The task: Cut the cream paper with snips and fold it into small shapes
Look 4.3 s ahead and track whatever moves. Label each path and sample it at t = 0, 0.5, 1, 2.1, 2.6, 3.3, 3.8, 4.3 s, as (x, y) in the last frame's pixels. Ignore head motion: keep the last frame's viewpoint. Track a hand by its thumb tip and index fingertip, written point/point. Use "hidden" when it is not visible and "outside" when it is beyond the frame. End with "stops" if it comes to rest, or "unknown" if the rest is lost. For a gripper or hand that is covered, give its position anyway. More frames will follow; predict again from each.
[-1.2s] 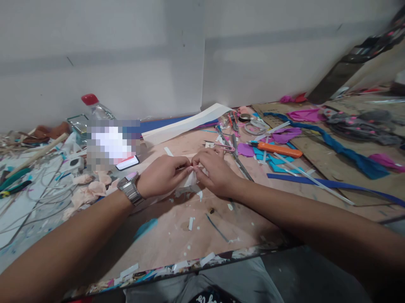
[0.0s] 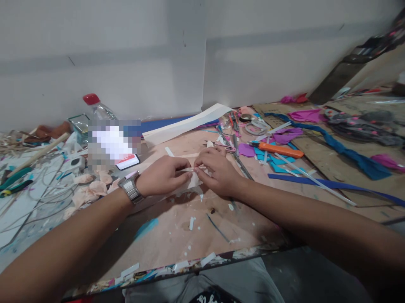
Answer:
left hand: (190, 174)/(188, 178) (190, 176)/(185, 180) (190, 173)/(185, 180) (181, 170)/(181, 177) (188, 176)/(190, 181) (189, 171)/(187, 181) (191, 174)/(185, 180) (193, 172)/(186, 178)

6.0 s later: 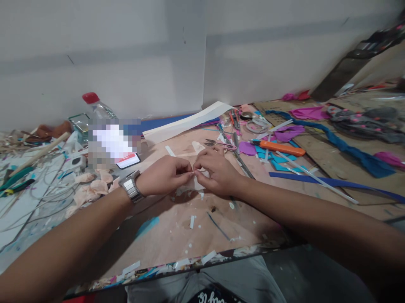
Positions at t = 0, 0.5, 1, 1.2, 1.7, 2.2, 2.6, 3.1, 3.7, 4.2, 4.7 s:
left hand: (195, 174)/(188, 181) (194, 174)/(187, 182) (184, 174)/(182, 180) (186, 175)/(182, 182) (183, 175)/(188, 182) (183, 175)/(186, 183) (189, 172)/(184, 181) (189, 170)/(186, 177) (194, 168)/(187, 174) (191, 168)/(187, 175) (191, 172)/(187, 179)
right hand: (196, 171)/(196, 174) (195, 170)/(196, 173) (194, 170)/(194, 171) (192, 172)/(193, 173) (193, 173)/(189, 175) (194, 174)/(187, 176) (194, 172)/(191, 175) (194, 169)/(194, 171) stops

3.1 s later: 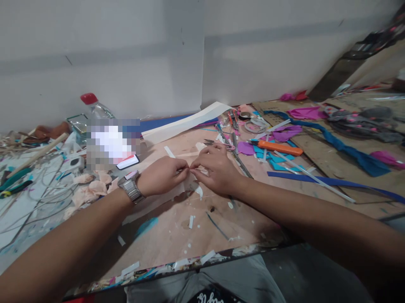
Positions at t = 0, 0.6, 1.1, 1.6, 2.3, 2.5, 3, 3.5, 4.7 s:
left hand: (188, 170)/(185, 177) (193, 168)/(186, 174) (190, 169)/(186, 176) (190, 172)/(186, 179) (188, 177)/(186, 183) (190, 177)/(184, 185) (184, 175)/(192, 182) (191, 172)/(194, 181) (190, 171)/(183, 180)

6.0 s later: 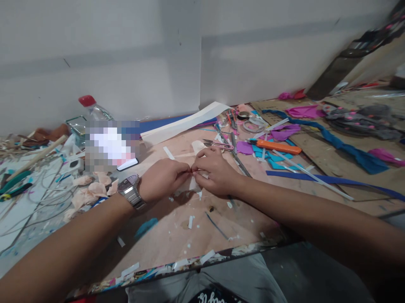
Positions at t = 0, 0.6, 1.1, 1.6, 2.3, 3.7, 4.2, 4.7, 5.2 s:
cream paper strip: (191, 183) (191, 182) (191, 181) (191, 181) (190, 181) (189, 181) (189, 175) stops
left hand: (190, 173)/(188, 179) (191, 172)/(187, 178) (188, 172)/(187, 178) (189, 173)/(187, 178) (191, 175)/(186, 179) (186, 172)/(183, 179) (183, 169)/(180, 177) (187, 173)/(185, 181) (182, 174)/(178, 181)
right hand: (195, 172)/(193, 175) (194, 171)/(193, 173) (193, 172)/(193, 173) (192, 172)/(193, 174) (193, 172)/(192, 174) (192, 170)/(192, 171) (193, 166)/(191, 166) (190, 172)/(191, 173) (194, 168)/(195, 171)

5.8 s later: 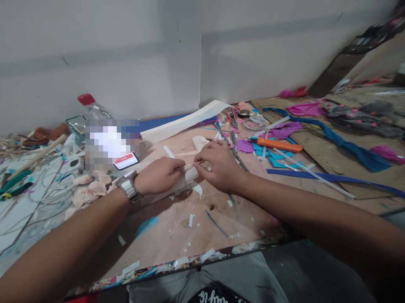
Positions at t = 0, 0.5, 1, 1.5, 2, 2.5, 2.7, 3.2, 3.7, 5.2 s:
cream paper strip: (190, 174) (187, 181) (187, 182) (185, 182) (184, 181) (183, 180) (184, 180) (185, 178) (187, 179) (189, 182)
left hand: (180, 171)/(179, 177) (185, 173)/(188, 179) (187, 174)/(186, 180) (188, 173)/(182, 183) (183, 173)/(187, 180) (180, 171)/(181, 179) (185, 169)/(184, 178) (188, 168)/(182, 178) (191, 171)/(185, 180) (193, 171)/(187, 177)
right hand: (195, 164)/(195, 165) (190, 173)/(192, 174) (191, 171)/(191, 173) (192, 170)/(191, 172) (192, 170)/(191, 172) (192, 170)/(189, 173) (192, 171)/(189, 173) (191, 168)/(191, 169) (191, 168)/(193, 169) (194, 170)/(194, 171)

